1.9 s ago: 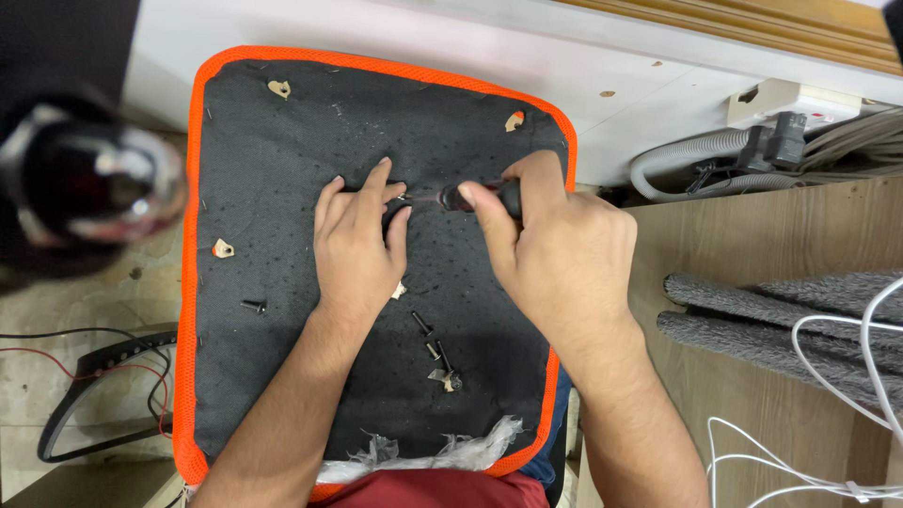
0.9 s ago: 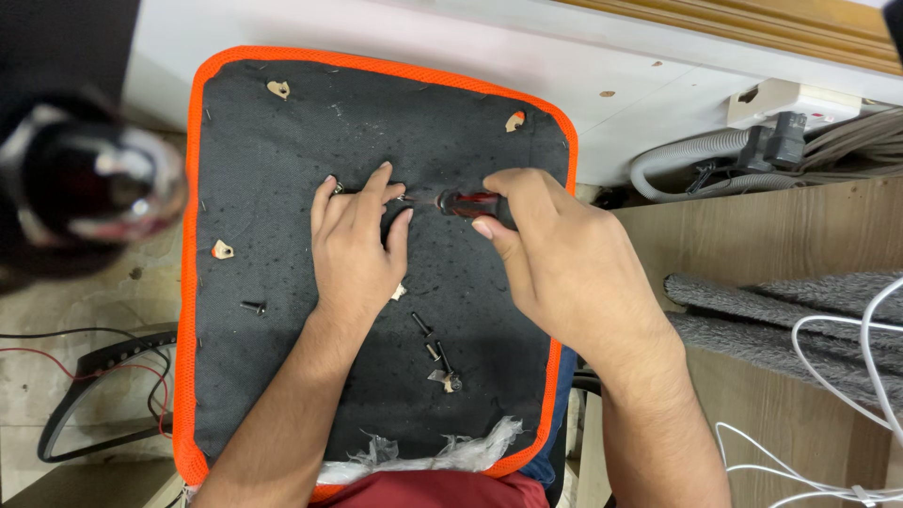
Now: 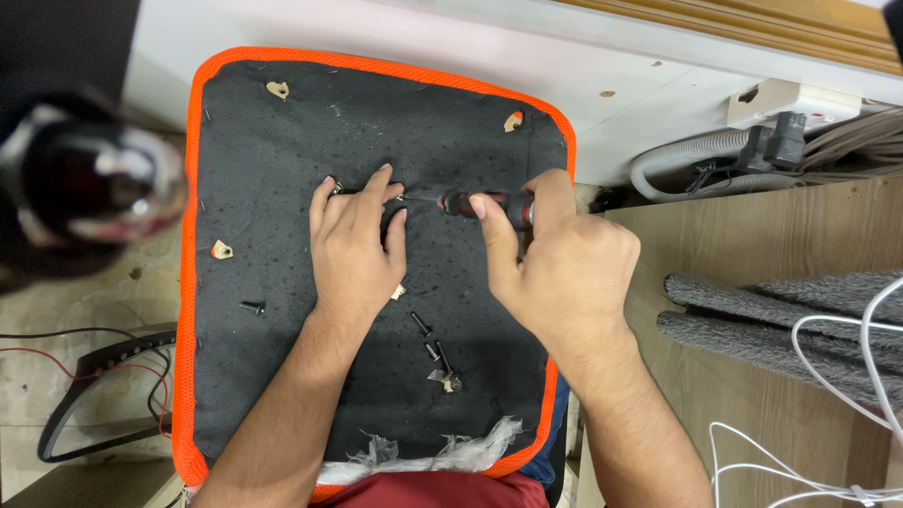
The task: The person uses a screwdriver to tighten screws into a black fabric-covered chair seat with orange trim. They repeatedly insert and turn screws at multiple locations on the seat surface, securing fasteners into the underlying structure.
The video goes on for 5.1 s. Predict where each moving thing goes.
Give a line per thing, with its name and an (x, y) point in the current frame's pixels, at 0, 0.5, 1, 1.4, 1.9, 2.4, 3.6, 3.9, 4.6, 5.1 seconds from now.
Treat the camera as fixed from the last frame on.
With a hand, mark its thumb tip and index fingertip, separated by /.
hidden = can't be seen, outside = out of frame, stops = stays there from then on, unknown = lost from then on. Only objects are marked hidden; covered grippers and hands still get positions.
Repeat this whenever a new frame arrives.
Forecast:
left hand: (398, 213)/(385, 171) (398, 215)/(384, 170) (398, 216)/(387, 172) (398, 216)/(389, 172) (400, 214)/(395, 179) (401, 217)/(394, 178) (402, 219)/(395, 180) (401, 219)/(394, 180) (403, 223)/(396, 182) (405, 221)/(401, 185)
right hand: (478, 203)/(532, 203) (475, 204)/(519, 186) (470, 253)/(493, 202) (487, 208)/(526, 216) (481, 224)/(467, 204) (498, 160)/(478, 206) (565, 177)/(507, 180) (527, 149)/(493, 190) (533, 167)/(493, 177) (529, 147)/(483, 173)

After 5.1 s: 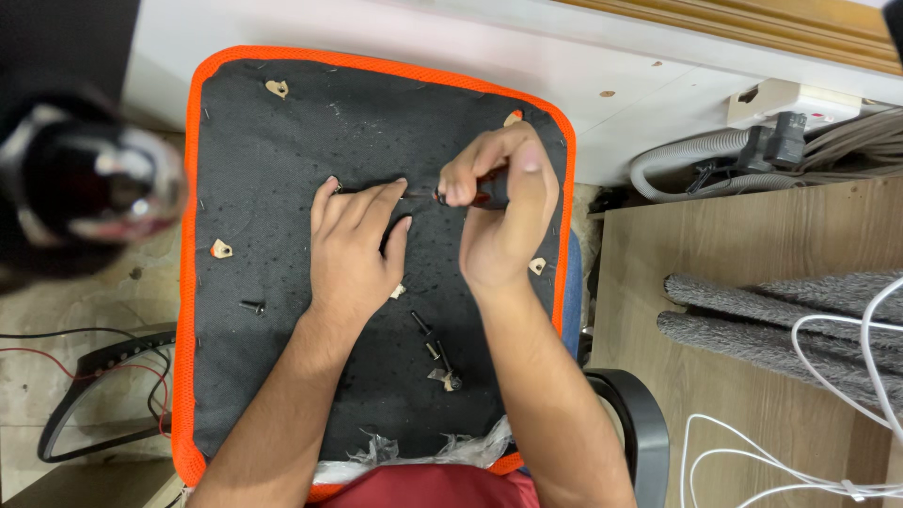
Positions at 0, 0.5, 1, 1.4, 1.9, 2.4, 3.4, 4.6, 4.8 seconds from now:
red and black screwdriver: (476, 193) (487, 201) (488, 209) (476, 199) (472, 209) (476, 206) (491, 199) (463, 215) (463, 215)
left hand: (406, 219)/(401, 183) (404, 219)/(401, 186) (403, 220)/(400, 187) (404, 221)/(401, 188) (405, 220)/(403, 187) (403, 219)/(400, 186) (425, 204)/(427, 177) (417, 192)/(409, 200) (413, 193)/(405, 200)
right hand: (530, 145)/(484, 171) (532, 166)/(495, 210) (564, 166)/(499, 199) (566, 182)/(509, 176) (497, 177)/(487, 209) (527, 168)/(499, 205) (476, 204)/(515, 161) (416, 204)/(435, 160) (412, 202)/(421, 166)

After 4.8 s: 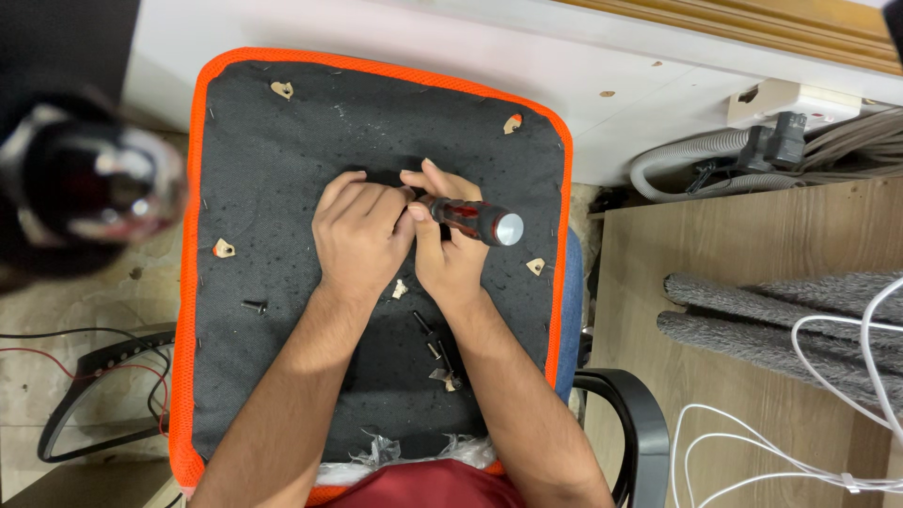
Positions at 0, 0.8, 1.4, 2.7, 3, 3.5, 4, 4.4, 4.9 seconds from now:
red and black screwdriver: (463, 214) (464, 220) (508, 205) (494, 215) (506, 216) (509, 204) (504, 205) (486, 209) (485, 208)
left hand: (413, 193)/(405, 200) (418, 201)/(420, 195) (403, 196)/(407, 186) (388, 205)/(385, 190) (387, 206)/(387, 190) (392, 215)/(392, 202) (392, 213)/(385, 195) (395, 214)/(384, 184) (396, 214)/(391, 169)
right hand: (412, 202)/(421, 166) (409, 201)/(411, 162) (454, 188)/(445, 156) (441, 187)/(428, 183) (450, 192)/(436, 189) (448, 189)/(436, 190) (442, 189)/(431, 192) (425, 193)/(420, 190) (425, 193)/(420, 190)

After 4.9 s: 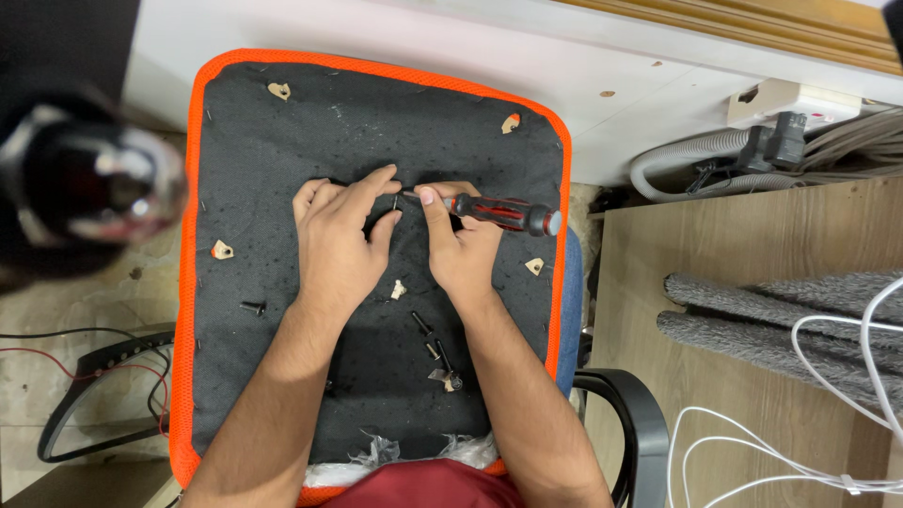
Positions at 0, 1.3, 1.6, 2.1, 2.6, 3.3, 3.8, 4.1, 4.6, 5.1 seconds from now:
red and black screwdriver: (485, 209) (509, 206) (508, 203) (497, 203) (481, 222) (477, 235) (530, 223) (544, 212) (479, 163) (446, 177)
small silver screw: (395, 202) (392, 200) (389, 201) (382, 196) (384, 201) (388, 204) (406, 201) (433, 209) stops
left hand: (396, 214)/(391, 170) (389, 204)/(388, 193) (391, 207)/(385, 196) (373, 200)/(371, 194) (379, 204)/(381, 195) (383, 205)/(387, 195) (395, 215)/(403, 205) (421, 223)/(429, 212) (423, 213)/(421, 185) (422, 220)/(428, 199)
right hand: (425, 194)/(420, 191) (446, 191)/(435, 192) (448, 191)/(436, 190) (433, 195)/(426, 193) (417, 201)/(415, 193) (417, 208)/(417, 198) (469, 208)/(459, 211) (484, 206)/(475, 211) (473, 210)/(470, 220) (465, 223)/(460, 214)

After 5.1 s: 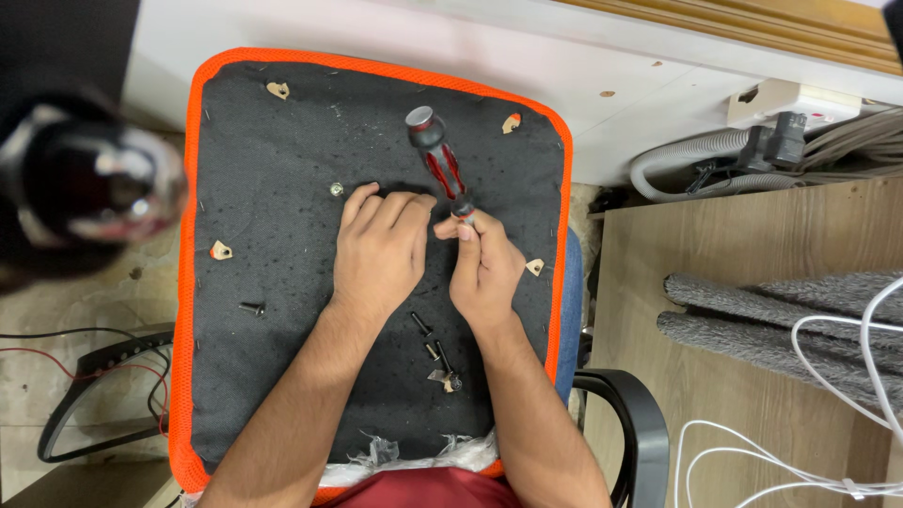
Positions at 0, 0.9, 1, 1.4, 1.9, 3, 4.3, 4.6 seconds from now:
red and black screwdriver: (446, 176) (493, 220) (487, 221) (472, 211) (476, 206) (458, 192) (449, 200) (468, 198)
right hand: (465, 223)/(460, 213) (448, 213)/(436, 203) (444, 213)/(435, 203) (430, 211)/(434, 200) (433, 213)/(429, 193) (457, 243)/(456, 245) (458, 253)/(456, 252) (471, 248)/(467, 247)

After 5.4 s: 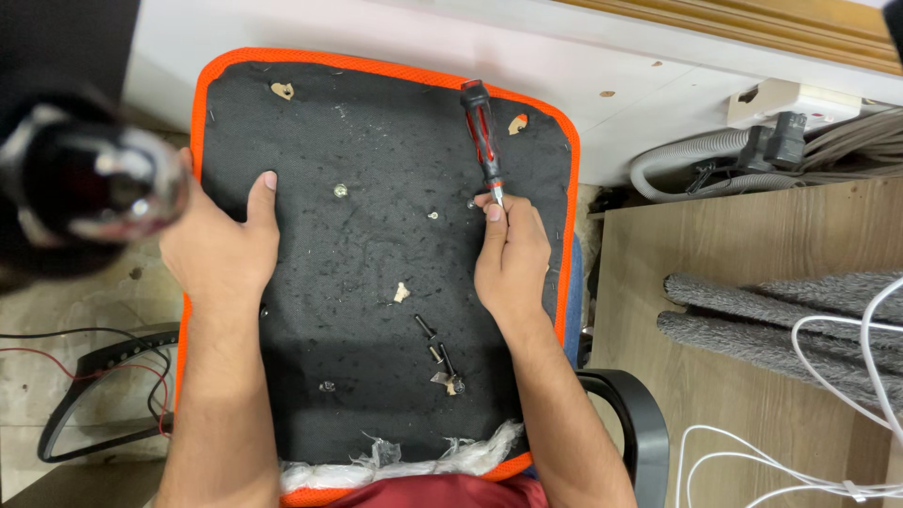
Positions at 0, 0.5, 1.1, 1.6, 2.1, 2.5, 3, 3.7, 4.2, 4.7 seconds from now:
red and black screwdriver: (487, 152) (503, 148) (572, 216) (537, 241) (503, 252) (509, 247) stops
black chair seat with orange trim: (378, 271) (402, 283) (395, 277) stops
left hand: (270, 184)/(184, 153) (295, 199)/(208, 168) (429, 235)/(425, 207) (449, 225)/(445, 217) (447, 227)/(444, 218) stops
right hand: (496, 205)/(486, 202) (509, 204)/(499, 206) (503, 222)/(504, 209) (478, 227)/(471, 218) (453, 230)/(468, 226) (459, 229)/(454, 216) (462, 231)/(461, 212) (454, 226)/(457, 222) stops

